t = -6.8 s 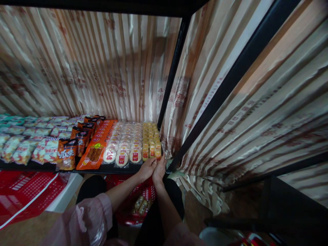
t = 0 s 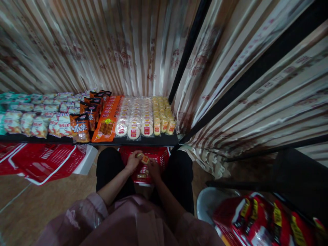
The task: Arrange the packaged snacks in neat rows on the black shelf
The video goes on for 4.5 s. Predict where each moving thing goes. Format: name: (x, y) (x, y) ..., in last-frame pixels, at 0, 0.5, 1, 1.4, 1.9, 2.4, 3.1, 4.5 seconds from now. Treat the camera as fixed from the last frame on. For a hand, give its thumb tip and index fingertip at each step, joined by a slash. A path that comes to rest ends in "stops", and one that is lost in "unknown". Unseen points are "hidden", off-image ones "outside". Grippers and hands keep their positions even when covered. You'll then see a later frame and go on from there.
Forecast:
small yellow wrapped cake with red label: (145, 159) (148, 153) (156, 149) (160, 143) (166, 135) (169, 132) (168, 131) (166, 130)
left hand: (142, 156)/(143, 152) (149, 154)/(150, 148) (156, 148)/(159, 141) (159, 142)/(160, 137) (164, 133)/(167, 129) (166, 131)/(169, 126) (165, 129)/(169, 124) (162, 146)/(168, 143)

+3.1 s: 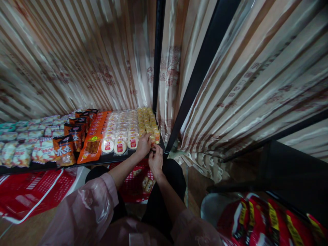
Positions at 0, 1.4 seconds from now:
left hand: (149, 140)/(152, 134) (148, 158)/(153, 153)
right hand: (153, 153)/(153, 145) (151, 158)/(150, 152)

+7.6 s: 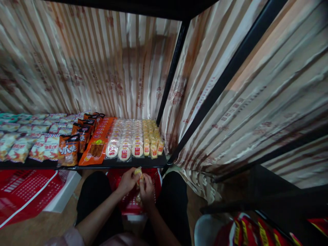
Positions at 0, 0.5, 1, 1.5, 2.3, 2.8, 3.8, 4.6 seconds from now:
small yellow wrapped cake with red label: (138, 174) (151, 136) (152, 129) (156, 126) (162, 122) (158, 118) (158, 121) (161, 125)
left hand: (138, 175)/(140, 174) (152, 136)/(152, 135) (152, 127)/(152, 128) (156, 123)/(155, 124) (161, 121)/(161, 121) (159, 117)/(158, 118) (158, 121)/(158, 120) (161, 126)/(161, 127)
right hand: (143, 179)/(142, 174) (160, 140)/(162, 136) (161, 139)/(162, 136) (159, 137)/(161, 134) (156, 136)/(159, 133) unknown

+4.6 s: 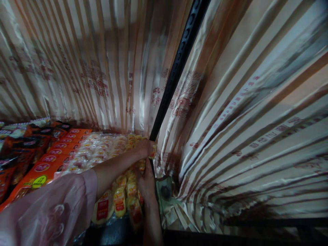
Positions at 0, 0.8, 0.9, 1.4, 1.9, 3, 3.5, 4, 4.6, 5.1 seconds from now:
small yellow wrapped cake with red label: (153, 148) (151, 153) stops
small yellow wrapped cake with red label: hidden hidden hidden hidden hidden (140, 195) (139, 192) (140, 173) (150, 158) (152, 158)
left hand: (153, 150)/(153, 151) (151, 154)/(152, 155) (151, 154)/(152, 155) (150, 152)/(152, 155) (141, 152)/(143, 154) (139, 187)/(140, 186) (137, 183)/(135, 186) (138, 164)/(142, 161) (151, 152)/(157, 147) (151, 158)/(156, 155)
right hand: (138, 165)/(146, 154) (138, 166)/(145, 158) (138, 166)/(146, 158) (138, 166)/(145, 158) (140, 164)/(145, 158) (154, 168)/(145, 163) (152, 167)/(145, 163) (151, 169)/(145, 163) (146, 171)/(149, 164) (147, 172)/(155, 162)

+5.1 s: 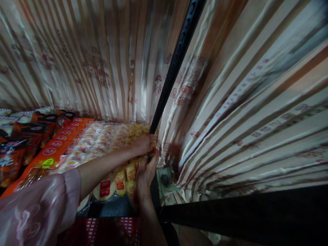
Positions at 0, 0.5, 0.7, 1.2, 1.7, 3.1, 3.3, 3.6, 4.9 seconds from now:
small yellow wrapped cake with red label: (132, 195) (132, 195) (132, 195) (132, 195) hidden (136, 186) (139, 184) (147, 173) (153, 151)
left hand: (152, 145)/(156, 143) (152, 145)/(156, 147) (151, 145)/(157, 141) (152, 144)/(157, 143) (140, 167)/(147, 165) (132, 199)/(131, 182) (136, 193)/(136, 176) (145, 178)/(144, 167) (151, 151)/(155, 142)
right hand: (147, 157)/(155, 149) (147, 154)/(155, 146) (147, 153)/(153, 146) (146, 153)/(153, 145) (148, 157)/(151, 147) (141, 197)/(143, 184) (143, 194)/(146, 180) (147, 183)/(153, 170) (150, 170)/(157, 158)

